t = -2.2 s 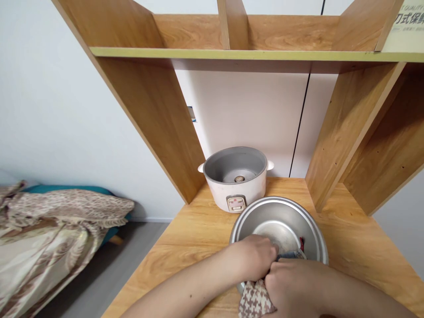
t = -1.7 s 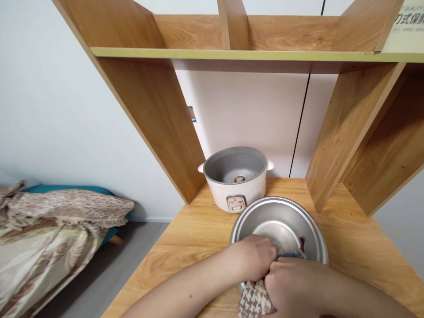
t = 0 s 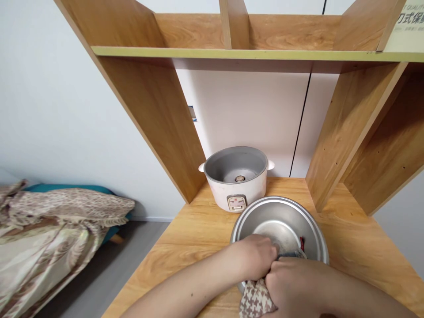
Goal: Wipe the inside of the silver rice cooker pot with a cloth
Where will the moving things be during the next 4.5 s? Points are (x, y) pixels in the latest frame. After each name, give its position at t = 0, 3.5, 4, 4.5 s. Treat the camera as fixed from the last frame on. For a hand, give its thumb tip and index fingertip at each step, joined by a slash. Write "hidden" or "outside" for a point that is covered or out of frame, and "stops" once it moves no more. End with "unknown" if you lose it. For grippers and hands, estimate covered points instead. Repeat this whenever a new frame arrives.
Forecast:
right hand: outside/(264, 311) outside/(258, 292) outside/(257, 290) outside/(258, 299)

